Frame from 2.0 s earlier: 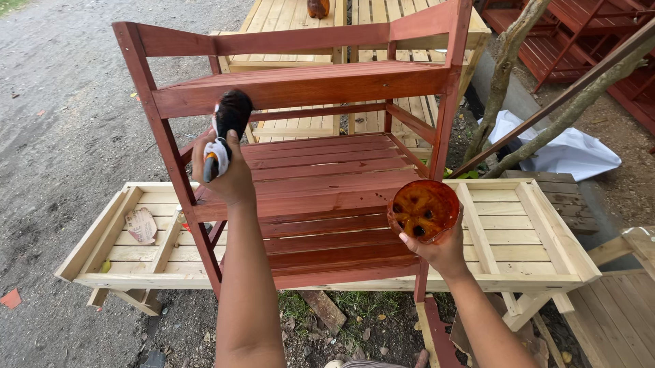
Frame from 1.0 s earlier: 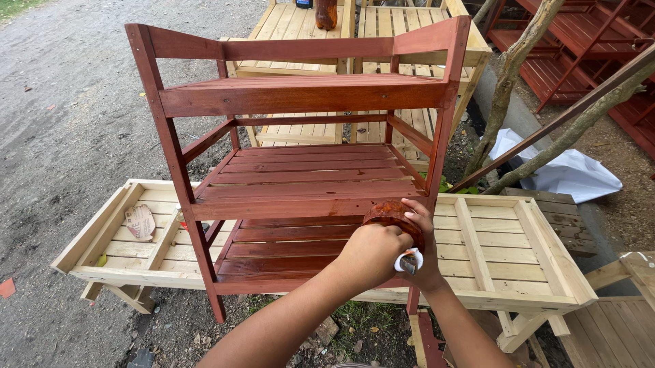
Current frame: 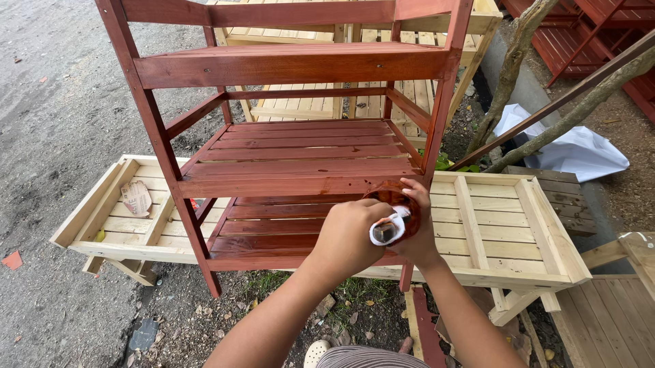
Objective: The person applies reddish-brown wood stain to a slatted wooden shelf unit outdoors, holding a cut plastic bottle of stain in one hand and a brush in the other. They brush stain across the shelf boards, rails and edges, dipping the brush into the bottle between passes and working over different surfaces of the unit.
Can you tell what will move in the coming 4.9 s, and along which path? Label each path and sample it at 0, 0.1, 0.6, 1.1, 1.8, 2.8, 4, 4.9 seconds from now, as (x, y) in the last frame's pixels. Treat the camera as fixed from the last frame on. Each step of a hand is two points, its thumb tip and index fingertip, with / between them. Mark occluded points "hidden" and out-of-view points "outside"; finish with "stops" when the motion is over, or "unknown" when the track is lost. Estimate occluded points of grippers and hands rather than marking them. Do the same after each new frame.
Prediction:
paintbrush wrapped in white cloth: (389, 227) (382, 221) (298, 237) (261, 216) (286, 220) (214, 211) (414, 210) (329, 219)
cut plastic bottle of stain: (397, 204) (403, 216) (414, 238) (391, 224) (379, 225) (377, 225) (482, 252) (460, 249)
left hand: (385, 237)/(389, 221) (379, 235)/(382, 219) (294, 244)/(285, 230) (265, 218)/(253, 212) (291, 222)/(283, 211) (225, 217)/(212, 203) (419, 223)/(419, 203) (336, 220)/(329, 212)
right hand: (373, 238)/(405, 190) (377, 239)/(415, 189) (401, 260)/(416, 226) (376, 247)/(395, 212) (360, 244)/(387, 213) (359, 244)/(385, 214) (463, 273)/(494, 239) (444, 272)/(467, 239)

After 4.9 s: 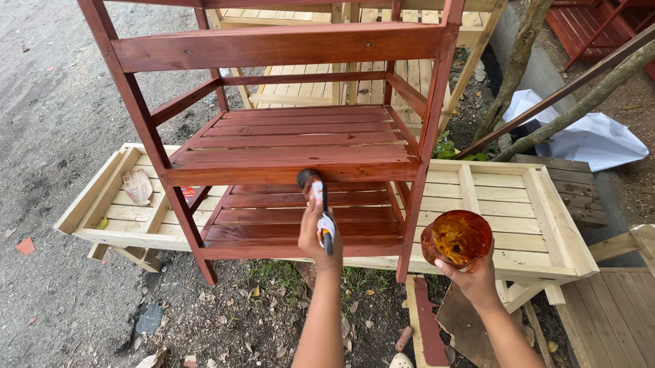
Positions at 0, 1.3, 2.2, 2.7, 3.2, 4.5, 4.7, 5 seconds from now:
paintbrush wrapped in white cloth: (319, 208) (308, 203) (503, 283) (504, 294) (509, 306) (436, 260) (422, 242) (423, 270)
cut plastic bottle of stain: (456, 240) (459, 244) (485, 220) (485, 229) (491, 233) (445, 228) (436, 231) (415, 221)
left hand: (327, 209)/(320, 201) (322, 202)/(311, 192) (488, 283)/(490, 269) (485, 284)/(488, 271) (493, 289)/(498, 278) (439, 258)/(441, 249) (433, 243)/(430, 234) (424, 268)/(426, 250)
right hand: (439, 264)/(464, 230) (446, 274)/(473, 219) (496, 264)/(468, 211) (503, 265)/(470, 223) (512, 266)/(472, 226) (441, 257)/(445, 202) (425, 261)/(435, 202) (404, 251)/(420, 206)

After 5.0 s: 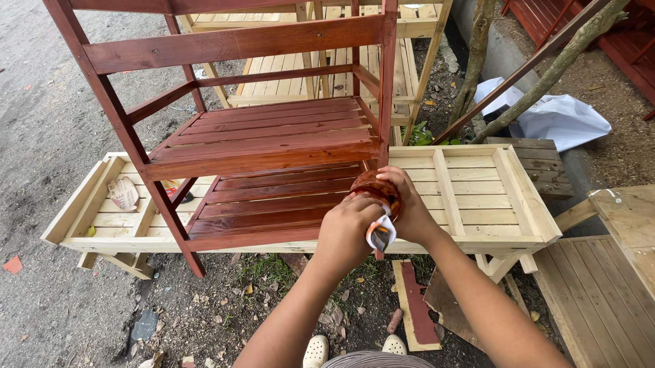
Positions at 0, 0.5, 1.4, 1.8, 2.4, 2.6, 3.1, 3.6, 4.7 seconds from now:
paintbrush wrapped in white cloth: (380, 232) (344, 243) (230, 195) (193, 203) (210, 198) (158, 206) (216, 196) (194, 202) (305, 180)
cut plastic bottle of stain: (376, 193) (350, 214) (357, 217) (365, 214) (362, 208) (356, 211) (366, 216) (351, 207) (414, 224)
left hand: (380, 230)/(381, 213) (349, 249)/(347, 235) (236, 194)/(227, 192) (201, 201)/(191, 201) (211, 196)/(204, 199) (163, 204)/(155, 208) (224, 197)/(217, 196) (200, 203)/(189, 202) (313, 189)/(309, 180)
right hand: (369, 222)/(377, 178) (353, 243)/(362, 195) (345, 243)/(368, 202) (353, 237)/(374, 202) (350, 233)/(369, 199) (345, 235)/(364, 201) (354, 240)/(371, 209) (339, 230)/(353, 199) (400, 245)/(416, 219)

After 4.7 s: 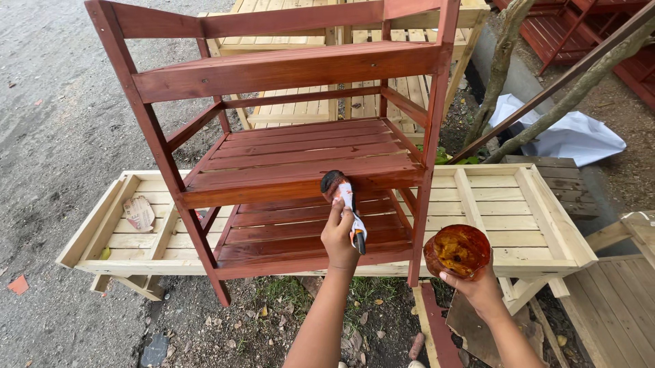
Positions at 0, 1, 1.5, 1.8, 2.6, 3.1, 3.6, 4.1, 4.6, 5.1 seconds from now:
paintbrush wrapped in white cloth: (345, 206) (335, 216) (405, 201) (380, 208) (282, 209) (177, 231) (310, 215) (337, 213) (176, 233) (239, 219)
cut plastic bottle of stain: (456, 252) (479, 262) (473, 258) (477, 256) (402, 248) (399, 249) (424, 249) (427, 255) (386, 260) (411, 273)
left hand: (354, 216)/(350, 207) (341, 218)/(333, 211) (409, 206)/(403, 200) (386, 210)/(378, 206) (284, 210)/(275, 208) (183, 229)/(172, 232) (322, 215)/(312, 208) (344, 213)/(337, 207) (178, 231)/(169, 234) (250, 217)/(240, 216)
right hand: (443, 275)/(458, 247) (463, 282)/(488, 254) (457, 277)/(477, 252) (460, 276)/(478, 249) (391, 273)/(407, 238) (388, 273)/(400, 242) (413, 272)/(424, 242) (414, 279)/(422, 252) (376, 282)/(385, 255) (399, 296)/(412, 264)

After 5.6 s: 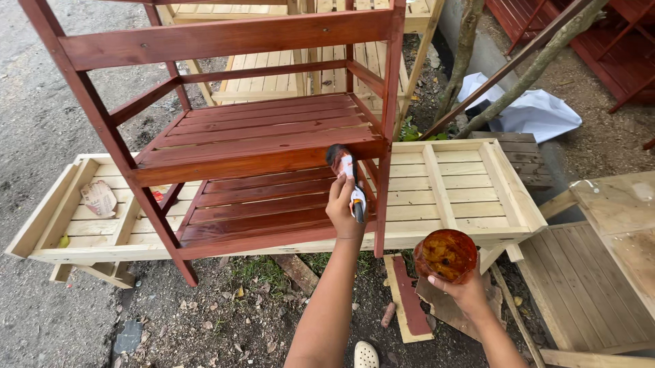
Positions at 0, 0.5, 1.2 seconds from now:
paintbrush wrapped in white cloth: (348, 179) (355, 223) (227, 337)
cut plastic bottle of stain: (445, 257) (429, 263) (253, 297)
left hand: (358, 189)/(351, 174) (368, 227)/(357, 220) (244, 345)/(225, 336)
right hand: (431, 278)/(452, 247) (418, 288)/(442, 249) (252, 336)/(254, 283)

